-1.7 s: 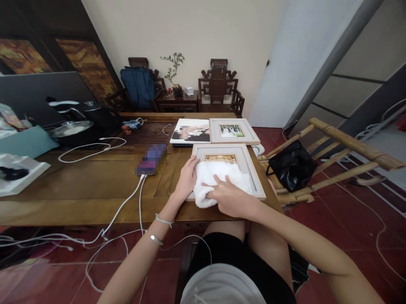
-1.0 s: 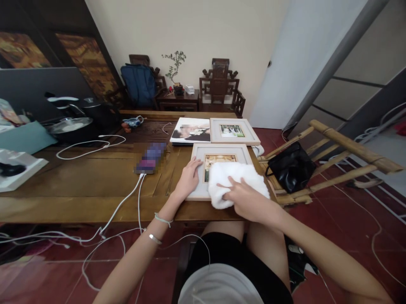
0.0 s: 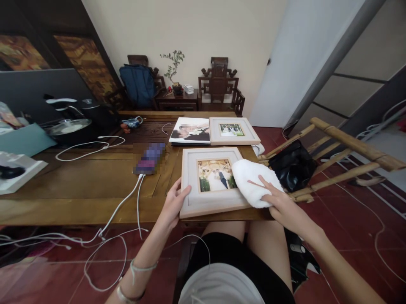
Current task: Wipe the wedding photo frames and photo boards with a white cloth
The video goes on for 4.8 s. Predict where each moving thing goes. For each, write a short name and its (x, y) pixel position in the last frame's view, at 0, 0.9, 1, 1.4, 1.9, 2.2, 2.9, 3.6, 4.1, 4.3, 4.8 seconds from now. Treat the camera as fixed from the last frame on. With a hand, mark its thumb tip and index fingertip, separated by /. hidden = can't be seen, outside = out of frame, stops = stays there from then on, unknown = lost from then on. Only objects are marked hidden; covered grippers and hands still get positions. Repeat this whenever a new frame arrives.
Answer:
white folded cloth: (257, 182) (254, 195) (254, 195) (254, 195) (254, 195) (254, 195) (254, 195) (254, 195) (254, 195) (253, 195) (251, 190)
light wooden wedding photo frame: (216, 177) (235, 116) (236, 117) (240, 122) (233, 125) (233, 123) (234, 126) stops
white wedding portrait photo board: (192, 129) (192, 129) (192, 129) (192, 129) (192, 129) (192, 129) (192, 129) (192, 129) (203, 128) stops
left hand: (192, 186)/(187, 176) (202, 120)/(205, 120) (204, 119)/(207, 119) (217, 128)/(214, 126) unknown
right hand: (275, 206)/(257, 205) (285, 120)/(266, 129) (281, 118)/(265, 126) (266, 131)/(263, 128) (256, 131)/(258, 133) (255, 130)/(258, 131) (253, 134)/(256, 135) (265, 132)/(266, 127) (260, 227)/(254, 221) (239, 220)/(244, 217) (240, 208)/(241, 208)

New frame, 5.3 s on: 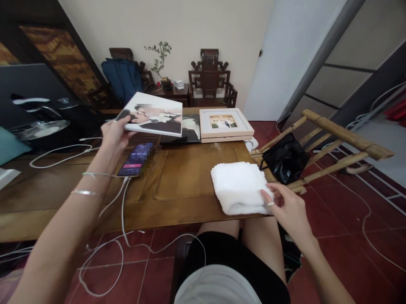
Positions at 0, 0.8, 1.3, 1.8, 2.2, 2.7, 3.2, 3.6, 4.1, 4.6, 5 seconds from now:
white folded cloth: (241, 188) (242, 189) (245, 189) (245, 190) (247, 189) (246, 189) (277, 183) (284, 159) (241, 180) (239, 176) (237, 184)
white wedding portrait photo board: (153, 115) (174, 183) (173, 182) (174, 183) (174, 183) (175, 183) (178, 184) (189, 187) (197, 173) (201, 168) (201, 168)
left hand: (132, 119)/(125, 119) (141, 195)/(137, 193) (149, 199)/(139, 199) (150, 198)/(141, 199) (150, 197)/(141, 199) (151, 197)/(140, 200) (153, 197)/(144, 197) (159, 179)/(158, 177) (177, 166)/(176, 161) (185, 164)/(179, 162) (193, 173)/(191, 158)
right hand: (266, 192)/(267, 188) (260, 198)/(266, 205) (269, 202)/(272, 209) (262, 181)/(268, 191) (266, 186)/(268, 181) (225, 212)/(225, 210) (302, 157)/(293, 153) (281, 156)/(294, 145) (235, 195)/(232, 199) (250, 196)/(227, 195) (246, 204)/(228, 208)

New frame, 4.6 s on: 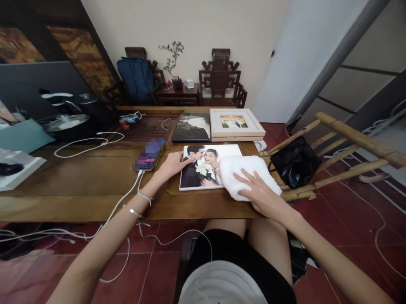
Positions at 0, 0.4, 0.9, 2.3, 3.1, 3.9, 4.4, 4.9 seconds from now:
white folded cloth: (248, 177) (247, 184) (248, 173) (242, 178) (241, 176) (230, 146) (245, 192) (230, 144)
left hand: (195, 161)/(190, 160) (203, 171)/(201, 156) (202, 172)/(200, 158) (196, 167)/(198, 157) stops
right hand: (260, 197)/(237, 194) (256, 204)/(237, 207) (259, 191)/(243, 191) (254, 198)/(233, 194) (253, 198)/(231, 193) (238, 157)/(224, 149) (261, 216)/(235, 212) (236, 156)/(222, 149)

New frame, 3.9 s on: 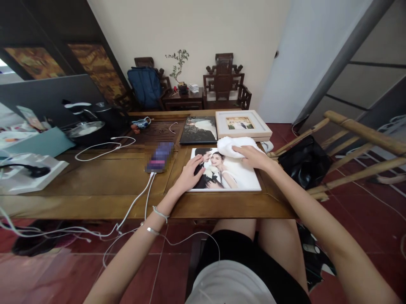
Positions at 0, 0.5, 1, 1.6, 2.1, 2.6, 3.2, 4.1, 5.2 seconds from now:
white folded cloth: (237, 147) (254, 192) (237, 146) (245, 182) (237, 148) (249, 189) (236, 147) stops
right hand: (245, 158)/(231, 150) (271, 216)/(244, 212) (244, 157)/(229, 151) (258, 202)/(235, 198) (243, 160)/(228, 155) (264, 211)/(238, 206) (241, 159)/(226, 152) (245, 157)/(230, 149) (246, 153)/(233, 143)

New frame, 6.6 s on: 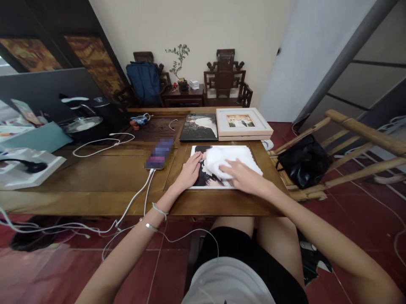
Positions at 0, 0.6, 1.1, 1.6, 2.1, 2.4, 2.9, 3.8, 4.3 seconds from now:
white folded cloth: (231, 162) (223, 150) (231, 174) (227, 155) (230, 183) (243, 155) (208, 144) (251, 178) (241, 144)
right hand: (236, 177)/(219, 172) (224, 162)/(211, 158) (235, 192)/(214, 185) (226, 166)/(210, 162) (243, 202)/(218, 204) (244, 167)/(228, 162) (208, 152)/(196, 149) (263, 198)/(239, 192) (247, 154)/(231, 150)

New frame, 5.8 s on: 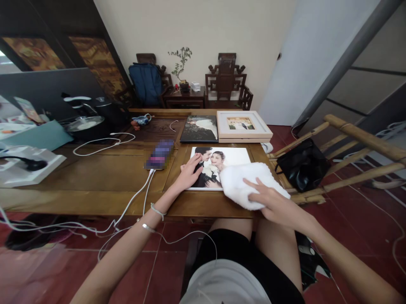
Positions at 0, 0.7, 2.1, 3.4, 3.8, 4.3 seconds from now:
white folded cloth: (252, 183) (238, 148) (245, 164) (248, 177) (237, 171) (231, 154)
right hand: (269, 207)/(245, 204) (247, 158)/(233, 158) (256, 179)/(237, 175) (261, 196)/(238, 191) (247, 188)/(226, 185) (231, 168)/(218, 164)

